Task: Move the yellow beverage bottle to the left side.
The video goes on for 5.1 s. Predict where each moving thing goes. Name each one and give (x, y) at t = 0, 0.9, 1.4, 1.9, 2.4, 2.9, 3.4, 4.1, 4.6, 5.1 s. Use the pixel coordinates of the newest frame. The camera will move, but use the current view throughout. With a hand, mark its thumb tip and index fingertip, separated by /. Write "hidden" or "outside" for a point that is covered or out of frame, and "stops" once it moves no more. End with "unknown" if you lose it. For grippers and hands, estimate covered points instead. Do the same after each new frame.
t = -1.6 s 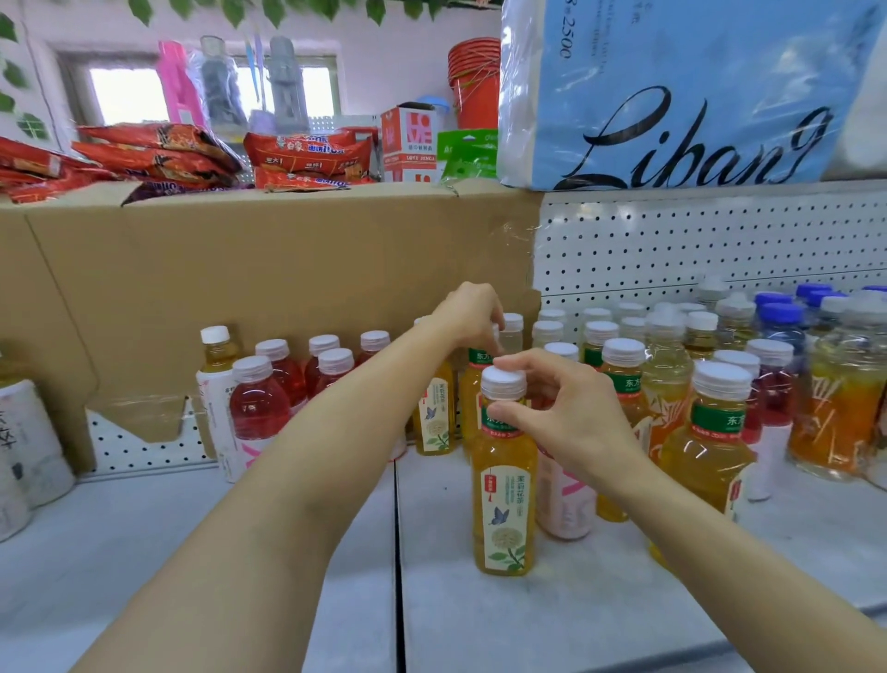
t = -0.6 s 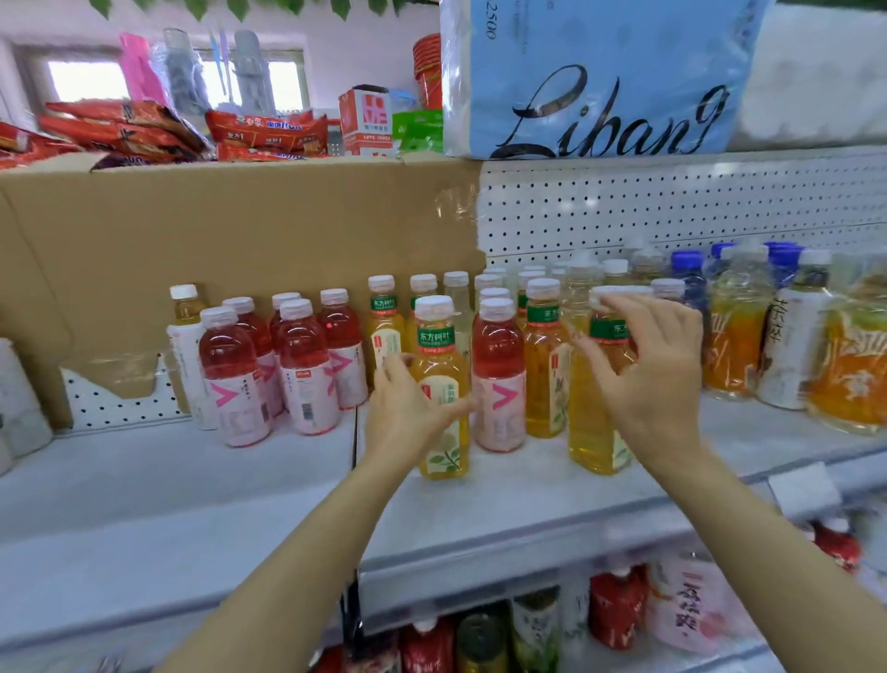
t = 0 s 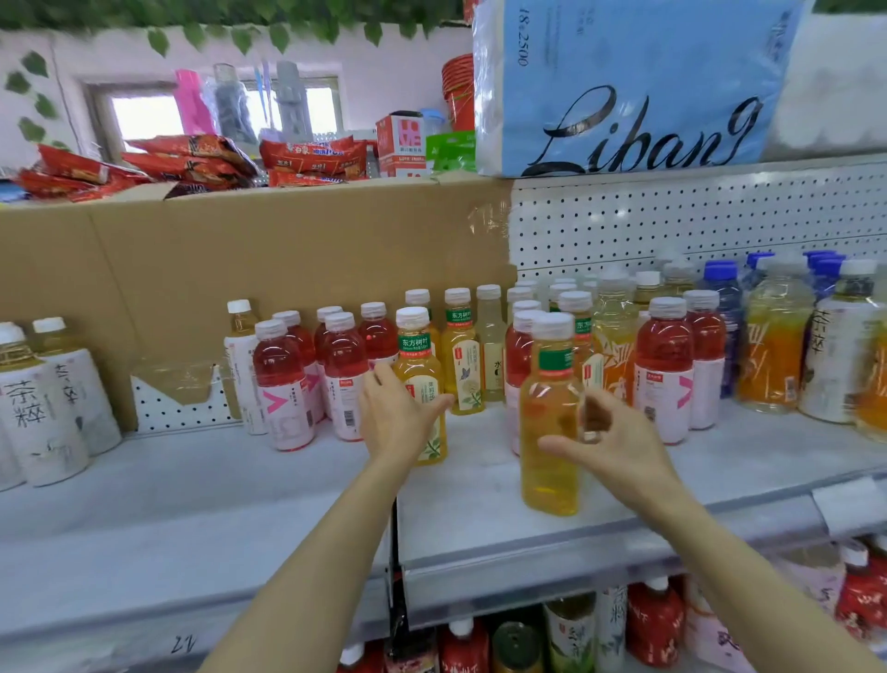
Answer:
yellow tea bottle with green neck band: (420, 389) (418, 388) (426, 368) stops
yellow tea bottle with green neck band: (552, 416) (462, 403) (469, 366) stops
yellow tea bottle with green neck band: (583, 358) (583, 358) (583, 358) (583, 358) (583, 358) (583, 358) (583, 358) (583, 358) (531, 392) (430, 390)
yellow tea bottle with green neck band: (561, 309) (561, 309) (561, 309) (561, 309) (561, 309) (561, 309) (561, 309) (561, 309) (561, 309) (570, 355)
red drink bottle with pink label: (520, 382) (520, 382) (520, 382) (520, 382) (472, 394) (364, 378) (366, 376) (403, 363) stops
left hand: (454, 391)/(397, 367) (424, 380)/(421, 297) (428, 361)/(423, 295) (422, 353)/(422, 288) (347, 333)/(337, 316) (328, 335)/(325, 317) (328, 336)/(326, 312) (593, 307)/(554, 276) (539, 324)/(523, 302) (432, 331)/(427, 310)
right hand: (534, 446)/(553, 413) (438, 333)/(445, 315) (444, 311)/(458, 299) (464, 296)/(474, 259) (461, 347)/(460, 326) (356, 335)/(371, 323) (356, 325)/(364, 319) (627, 331)/(625, 315) (610, 312)/(605, 307) (563, 286)/(577, 291)

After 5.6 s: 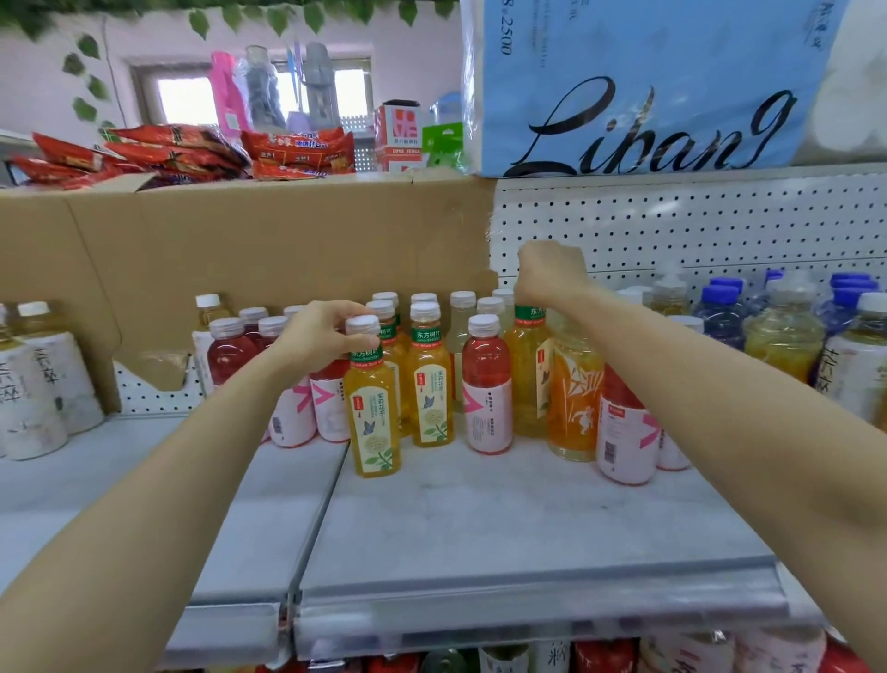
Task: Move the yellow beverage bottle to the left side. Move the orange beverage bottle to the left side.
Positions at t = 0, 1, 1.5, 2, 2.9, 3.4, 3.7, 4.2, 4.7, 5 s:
yellow tea bottle with green neck band: (531, 364) (428, 405) (422, 399) stops
red drink bottle with pink label: (486, 386) (486, 386) (486, 386) (486, 386) (514, 415) (292, 441) (194, 434) (223, 410) (229, 404) (221, 403)
red drink bottle with pink label: (628, 416) (628, 416) (628, 416) (628, 416) (629, 399) (493, 434) (317, 429) (274, 405) (277, 402) (278, 395)
left hand: (378, 335)/(374, 311) (390, 404)/(361, 309) (386, 405)/(365, 306) (431, 401)/(368, 314) (547, 415)/(496, 370) (330, 439)/(284, 404) (225, 440)/(189, 396) (246, 436)/(219, 397) (238, 439)/(206, 404) (281, 431)/(257, 386)
right hand: (525, 281)/(529, 280) (412, 331)/(430, 336) (398, 336)/(429, 310) (493, 386)/(509, 358) (584, 414)/(664, 395) (447, 453)/(511, 412) (266, 464)/(336, 404) (242, 429)/(297, 388) (268, 442)/(308, 414) (342, 443)/(367, 415)

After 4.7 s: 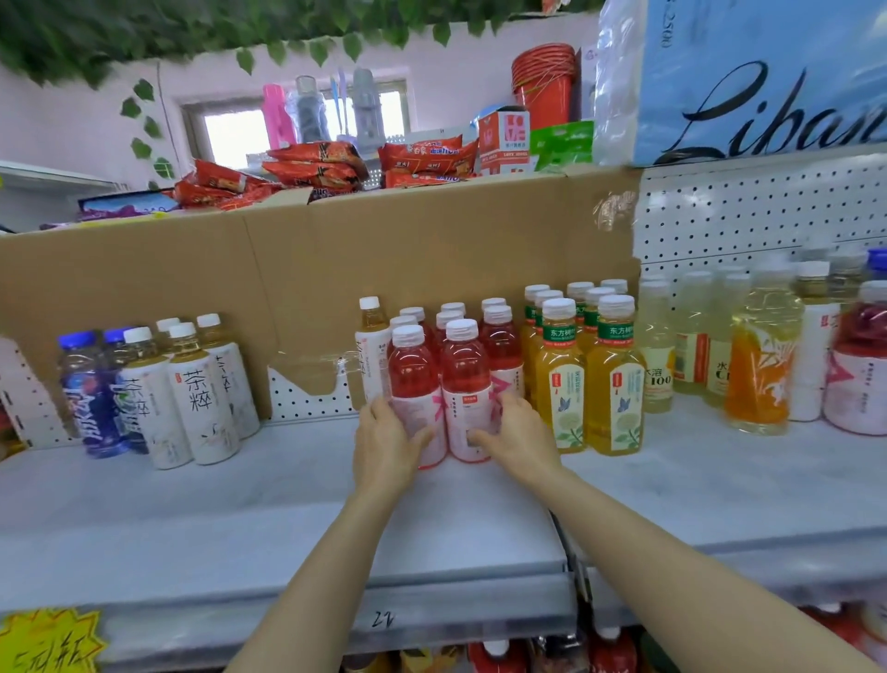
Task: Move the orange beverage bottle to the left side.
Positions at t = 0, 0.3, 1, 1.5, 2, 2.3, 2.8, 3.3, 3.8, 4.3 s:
orange sports drink bottle: (764, 347) (764, 347) (764, 347) (750, 344) (783, 325) (872, 356) (876, 399) (605, 572) (240, 539) (214, 434)
orange sports drink bottle: outside outside outside outside outside outside outside (835, 516) (411, 463) (286, 420)
left hand: (432, 429)/(391, 398) (510, 412)/(480, 370) (841, 363)/(796, 326) (790, 344)/(718, 328) (826, 283)/(747, 295) outside/(840, 318) outside/(849, 369) (639, 528)/(601, 508) (260, 499)/(253, 490) (238, 414)/(217, 393)
right hand: (465, 430)/(491, 403) (567, 421)/(579, 394) outside outside outside outside outside (861, 549)/(815, 503) (397, 482)/(405, 439) (263, 432)/(288, 394)

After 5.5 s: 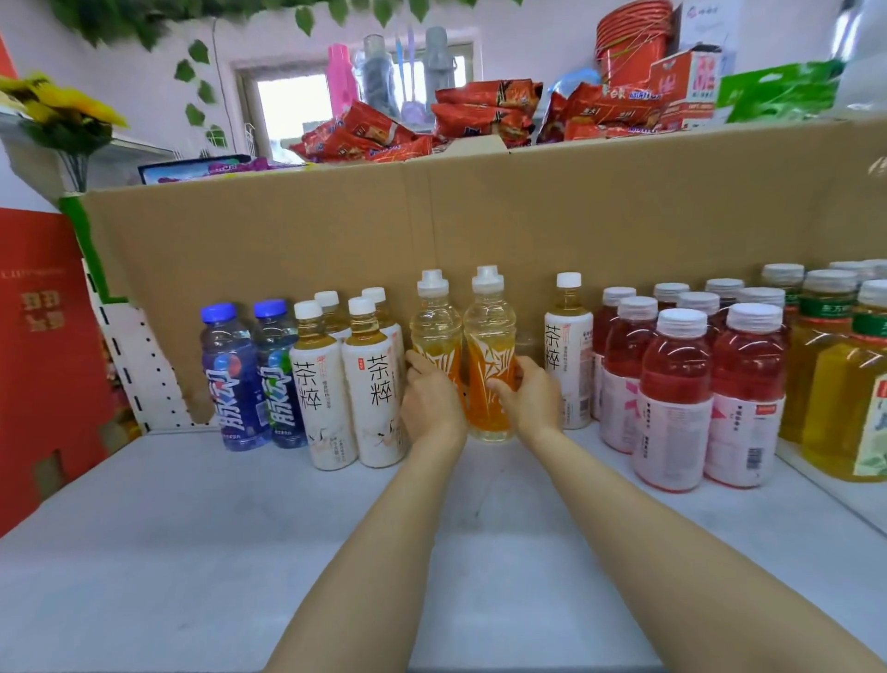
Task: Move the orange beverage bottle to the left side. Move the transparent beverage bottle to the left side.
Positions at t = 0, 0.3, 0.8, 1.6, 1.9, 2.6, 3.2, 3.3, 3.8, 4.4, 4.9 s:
red drink bottle with pink label: outside outside outside outside outside outside outside outside outside outside (852, 424)
white-label tea bottle: outside outside outside outside outside outside outside outside outside outside (804, 449)
left hand: (441, 379)/(407, 355) (440, 377)/(401, 348) (470, 388)/(408, 350) outside outside outside outside outside outside outside (828, 413)/(757, 362)
right hand: (486, 379)/(503, 366) (484, 377)/(501, 361) (494, 385)/(503, 372) outside outside outside outside outside outside outside (824, 429)/(856, 381)

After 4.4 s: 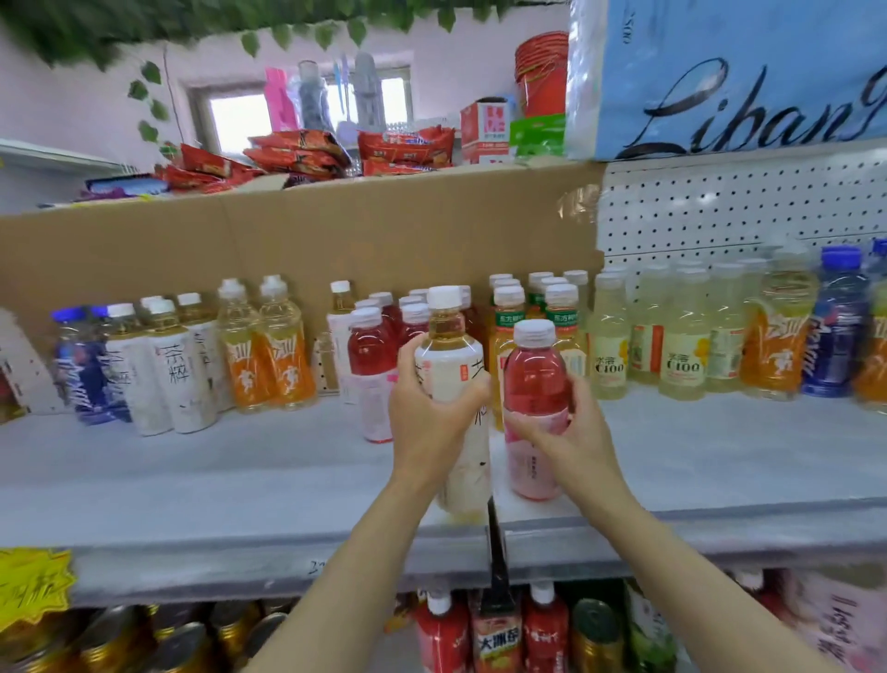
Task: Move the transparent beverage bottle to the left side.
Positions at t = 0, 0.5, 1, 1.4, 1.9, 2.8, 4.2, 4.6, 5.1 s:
red drink bottle with pink label: (535, 411) (459, 386) (458, 384) (464, 373) stops
white-label tea bottle: (453, 402) (378, 398) (375, 399) (367, 396) (366, 398) (363, 398) (118, 438) (146, 397) (166, 384)
white-label tea bottle: (342, 341) (342, 341) (342, 341) (342, 341) (342, 341) (342, 341) (99, 412) (109, 397) (127, 387)
left hand: (489, 380)/(444, 338) (406, 376)/(366, 342) (409, 395)/(368, 345) (407, 399)/(365, 344) (359, 339)/(339, 287) (317, 300)/(325, 285) (129, 394)/(105, 384) (122, 423)/(109, 386) (140, 411)/(115, 386)
right hand: (504, 418)/(536, 369) (433, 389)/(467, 357) (436, 351)/(449, 292) (445, 338)/(465, 292) (444, 348)/(456, 298) (354, 420)/(381, 335) (102, 465)/(142, 372) (119, 424)/(155, 380) (138, 408)/(178, 382)

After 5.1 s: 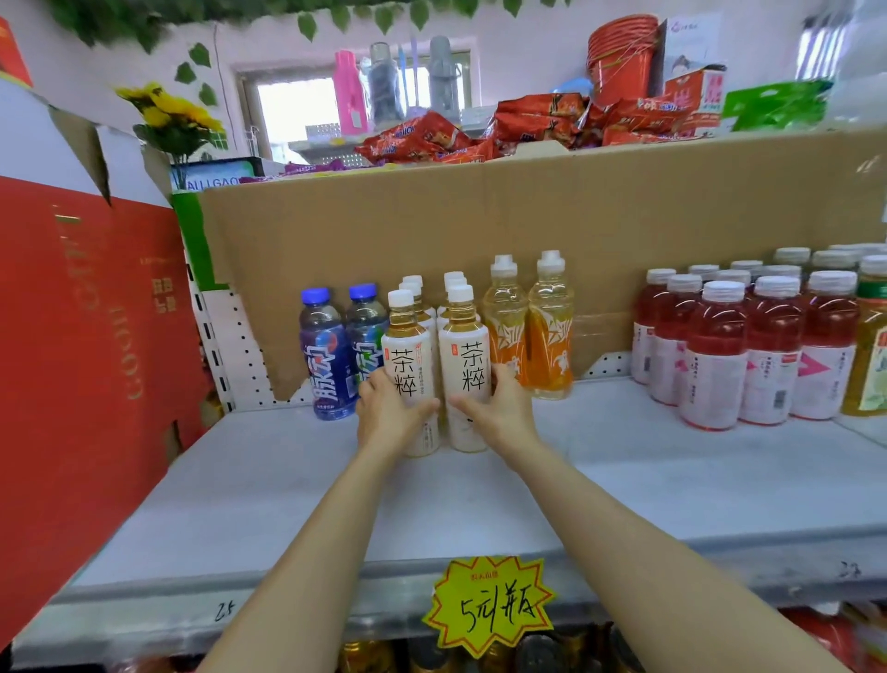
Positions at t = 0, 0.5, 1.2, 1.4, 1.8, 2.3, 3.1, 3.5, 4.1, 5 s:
translucent C100 lemon drink bottle: hidden hidden hidden hidden hidden outside outside outside (881, 274) (809, 289)
left hand: (435, 401)/(387, 375) (421, 412)/(366, 373) (869, 485)/(835, 457) outside outside outside outside outside outside (875, 253)/(847, 249)
right hand: (451, 397)/(475, 368) (496, 402)/(512, 369) outside outside outside outside outside outside outside (884, 259)/outside

